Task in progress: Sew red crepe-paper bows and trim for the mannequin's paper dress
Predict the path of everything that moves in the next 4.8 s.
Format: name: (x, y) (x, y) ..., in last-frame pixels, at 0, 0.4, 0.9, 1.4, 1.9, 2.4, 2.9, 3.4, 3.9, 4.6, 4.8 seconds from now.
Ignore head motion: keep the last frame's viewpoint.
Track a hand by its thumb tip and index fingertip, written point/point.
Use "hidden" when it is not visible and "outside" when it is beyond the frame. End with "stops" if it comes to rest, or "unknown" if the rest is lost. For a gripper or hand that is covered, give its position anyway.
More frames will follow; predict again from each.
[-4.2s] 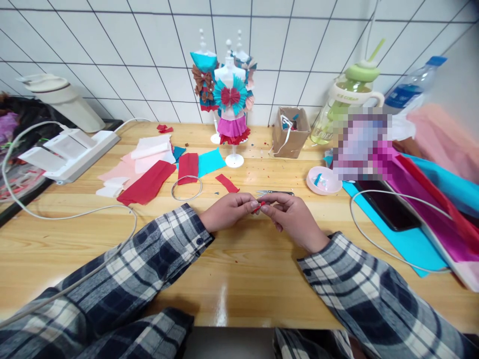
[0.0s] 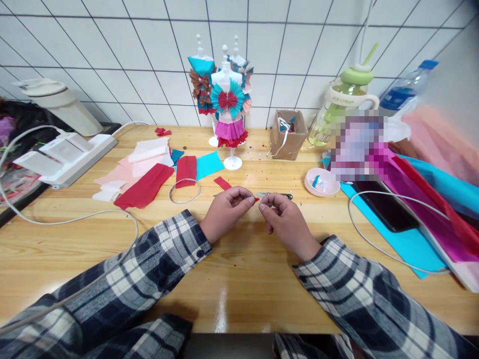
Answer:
small red crepe-paper bow: (256, 199) (257, 202) (258, 210) (254, 206) (258, 202) (257, 204) (254, 211) (256, 208) (256, 207) (253, 205) (254, 202)
left hand: (258, 199)/(253, 201) (260, 202)/(257, 203) (260, 207)/(259, 210) (258, 202)/(255, 206) (260, 203)/(256, 205) (260, 204)/(257, 207) (259, 205)/(255, 207) (260, 201)/(255, 203) (258, 204)/(254, 206) (258, 202)/(254, 204) (256, 197)/(255, 199)

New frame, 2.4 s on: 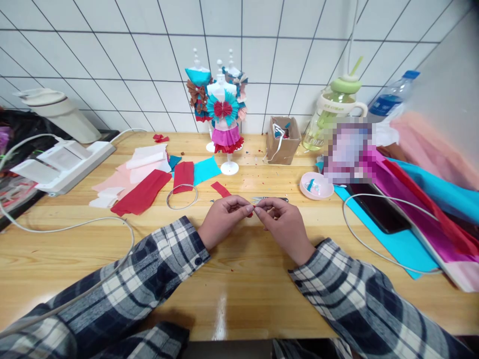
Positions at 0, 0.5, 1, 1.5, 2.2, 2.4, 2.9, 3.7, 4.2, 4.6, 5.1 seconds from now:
left hand: (256, 208)/(253, 212) (255, 210)/(251, 212) (256, 206)/(252, 208) (254, 208)/(250, 210) (254, 207)/(251, 208) (252, 202)/(252, 203) (254, 214)/(252, 216) (256, 212)/(256, 201) (256, 211)/(259, 202) (252, 208)/(257, 204) (255, 214)/(259, 212)
right hand: (256, 210)/(256, 211) (256, 214)/(254, 215) (257, 211)/(258, 212) (255, 212)/(257, 213) (255, 209)/(254, 211) (257, 207)/(256, 208) (258, 210)/(257, 210) (261, 204)/(260, 206) (256, 208)/(254, 207) (262, 208)/(261, 195) (257, 215)/(253, 213)

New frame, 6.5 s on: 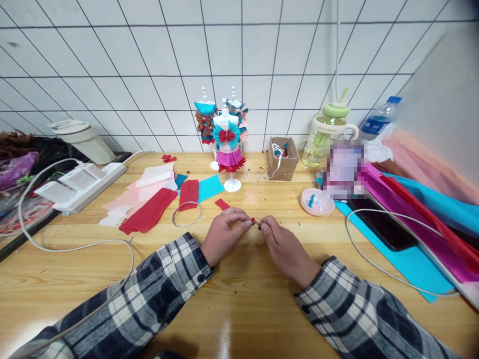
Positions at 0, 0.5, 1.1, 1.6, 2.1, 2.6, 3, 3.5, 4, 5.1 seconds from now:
small red crepe-paper bow: (253, 220) (253, 221) (255, 224) (254, 220) (257, 229) stops
black-handled thread snips: (260, 226) (260, 227) (261, 227) (274, 222) (276, 227) hidden hidden hidden hidden hidden
left hand: (253, 222)/(253, 225) (252, 222)/(252, 225) (254, 226)/(255, 229) (253, 220)/(257, 222) (260, 227)/(261, 234) (260, 229)/(262, 225) (259, 229)/(257, 230) (258, 225)/(255, 227) stops
right hand: (263, 226)/(262, 232) (261, 228)/(261, 233) (259, 229)/(259, 233) (268, 224)/(271, 223) (262, 227)/(260, 227) (262, 229)/(260, 230) (262, 230)/(267, 235) (260, 229)/(265, 234) (258, 229)/(258, 227) (259, 230)/(259, 231)

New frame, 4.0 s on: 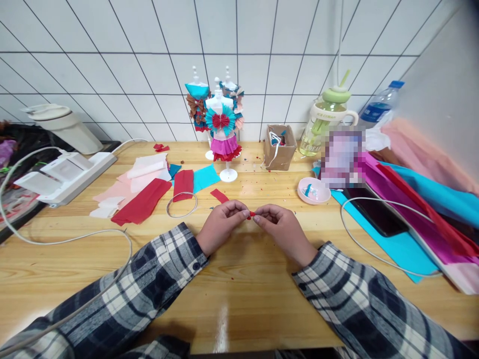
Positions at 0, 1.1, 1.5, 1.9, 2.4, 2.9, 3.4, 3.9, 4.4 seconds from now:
left hand: (252, 213)/(249, 215) (254, 214)/(252, 212) (252, 212)/(249, 215) (255, 221)/(253, 221) (252, 220)/(252, 222) (256, 223)/(252, 223) (255, 221)/(252, 222) (254, 228)/(251, 229) (255, 223)/(251, 226)
right hand: (254, 218)/(254, 217) (255, 219)/(255, 220) (253, 220)/(255, 222) (256, 218)/(256, 218) (255, 220)/(253, 221) (257, 224)/(256, 225) (258, 222)/(255, 220) (260, 225)/(258, 226) (256, 223)/(254, 223)

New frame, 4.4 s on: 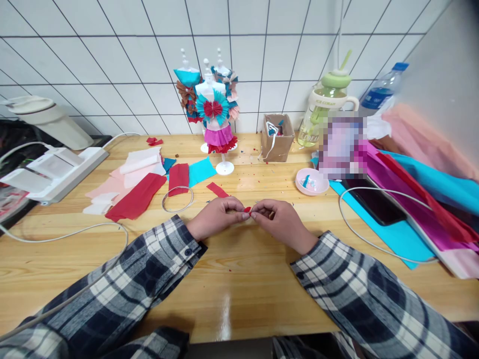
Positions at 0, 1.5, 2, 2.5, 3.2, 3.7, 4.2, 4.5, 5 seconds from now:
small red crepe-paper bow: (248, 209) (249, 211) (251, 213) (250, 212) (250, 210) (249, 213) (251, 208) (251, 208) (246, 197)
left hand: (252, 216)/(247, 219) (249, 211)/(246, 213) (250, 210)/(249, 212) (249, 210)/(247, 213) (252, 215)/(248, 216) (247, 206)/(249, 212) (248, 209)/(245, 212) (250, 211)/(248, 213) (236, 196)/(236, 197)
right hand: (253, 215)/(251, 215) (251, 214)/(249, 209) (252, 209)/(255, 212) (252, 209)/(252, 212) (261, 207)/(256, 196) (254, 214)/(250, 211) (252, 211)/(252, 207) (254, 207)/(254, 209) (249, 193)/(249, 196)

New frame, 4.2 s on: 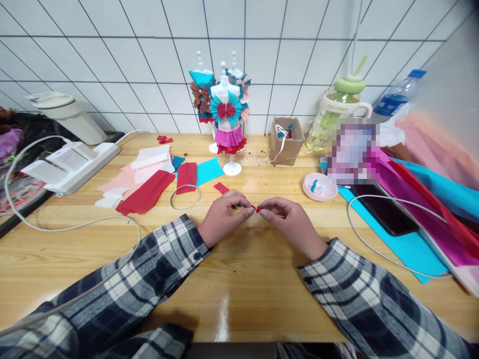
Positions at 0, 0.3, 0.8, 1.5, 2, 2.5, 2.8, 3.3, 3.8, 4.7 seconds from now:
small red crepe-paper bow: (258, 209) (258, 210) (254, 198) (237, 133) (243, 130) (247, 121) (248, 122) (248, 122) (247, 120) hidden
mini mannequin in turquoise and magenta paper dress: (228, 125) (228, 125) (228, 125) (226, 134) (231, 112) (237, 114) (238, 114) (238, 114) (236, 114) (234, 141)
left hand: (255, 210)/(252, 213) (258, 212)/(255, 214) (244, 197)/(243, 198) (230, 161)/(233, 166) (236, 162)/(238, 173) (238, 165)/(239, 176) (237, 165)/(238, 177) (238, 166)/(240, 175) (237, 166)/(239, 174) (232, 172)/(234, 177)
right hand: (259, 212)/(259, 209) (262, 208)/(261, 210) (258, 195)/(257, 197) (237, 134)/(237, 138) (242, 127)/(244, 133) (248, 120)/(248, 125) (249, 120)/(250, 127) (250, 121)/(252, 124) (248, 121)/(250, 126) (280, 180)/(279, 179)

